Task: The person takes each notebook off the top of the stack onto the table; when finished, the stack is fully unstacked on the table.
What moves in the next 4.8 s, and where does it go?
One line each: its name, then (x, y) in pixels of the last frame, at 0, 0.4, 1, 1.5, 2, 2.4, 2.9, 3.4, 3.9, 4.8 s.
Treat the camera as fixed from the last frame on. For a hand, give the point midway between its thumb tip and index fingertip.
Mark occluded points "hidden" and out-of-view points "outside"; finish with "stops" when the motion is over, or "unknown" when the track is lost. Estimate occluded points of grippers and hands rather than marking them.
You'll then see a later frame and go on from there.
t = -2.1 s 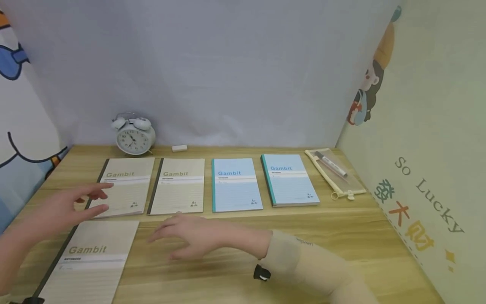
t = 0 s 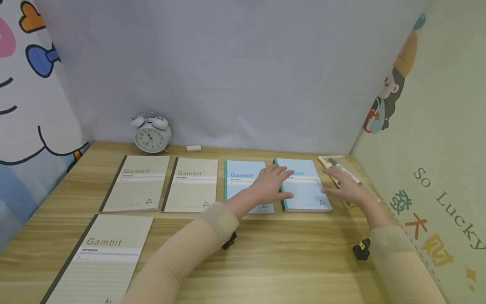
blue Gambit notebook: (302, 183) (302, 183) (302, 183) (302, 184) (303, 184) (303, 184) (304, 181) (300, 173) (296, 162) (276, 151)
left hand: (287, 181) (288, 184) (283, 186) (284, 186) (285, 186) (286, 185) (283, 180) (278, 172) (272, 165) (250, 155)
right hand: (314, 178) (312, 184) (310, 186) (310, 186) (310, 184) (310, 184) (312, 182) (310, 175) (307, 167) (293, 162)

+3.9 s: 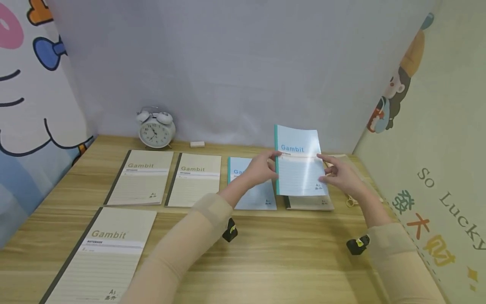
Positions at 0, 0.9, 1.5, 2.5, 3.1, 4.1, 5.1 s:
blue Gambit notebook: (300, 160) (281, 148) (243, 177) (192, 239) (184, 253) stops
left hand: (275, 163) (254, 152) (217, 170) (173, 227) (167, 240) (184, 208) (247, 175)
right hand: (310, 166) (297, 160) (263, 180) (214, 234) (207, 246) (227, 219) (294, 179)

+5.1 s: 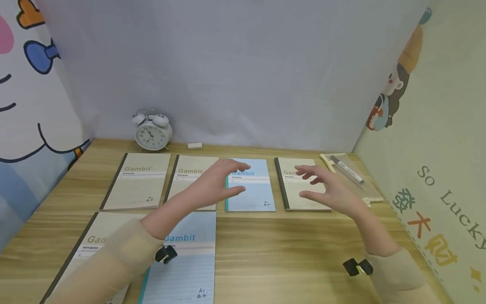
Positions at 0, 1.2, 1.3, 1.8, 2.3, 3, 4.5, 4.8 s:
beige Gambit notebook: (302, 183) (302, 183) (302, 183) (303, 182) (303, 182) (304, 176) (294, 165) (289, 175)
left hand: (245, 177) (283, 179) (284, 182) (285, 186) (284, 185) (282, 179) (268, 158) (263, 166)
right hand: (292, 180) (310, 175) (310, 177) (309, 183) (309, 181) (314, 173) (307, 159) (301, 164)

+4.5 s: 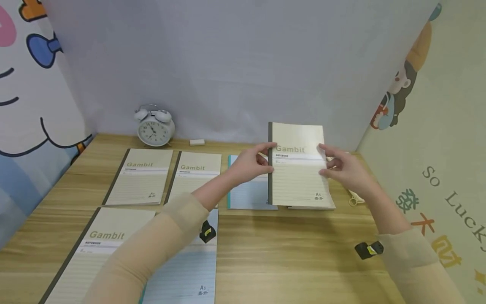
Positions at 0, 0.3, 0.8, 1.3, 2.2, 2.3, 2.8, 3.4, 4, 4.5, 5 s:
beige Gambit notebook: (298, 164) (293, 174) (277, 200) (260, 233) (255, 255) stops
left hand: (271, 156) (266, 164) (250, 188) (238, 217) (232, 235) (232, 235) (245, 203) (267, 166) (278, 176) (284, 182) (284, 184)
right hand: (311, 158) (304, 162) (290, 183) (275, 211) (267, 232) (267, 231) (281, 200) (307, 170) (310, 176) stops

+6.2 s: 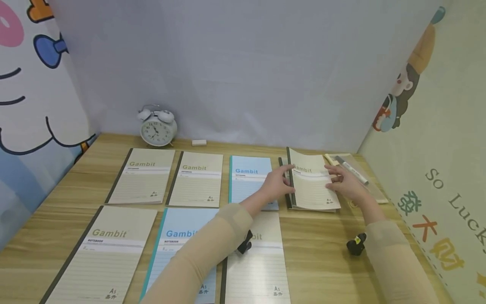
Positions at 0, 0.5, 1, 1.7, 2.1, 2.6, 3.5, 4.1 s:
beige Gambit notebook: (313, 179) (315, 176) (319, 175) (326, 184) (330, 200) (327, 225) (324, 252) (323, 253)
left hand: (289, 176) (289, 174) (294, 173) (297, 178) (295, 189) (294, 212) (293, 237) (294, 234)
right hand: (318, 173) (322, 170) (324, 173) (333, 176) (338, 186) (332, 204) (326, 229) (325, 225)

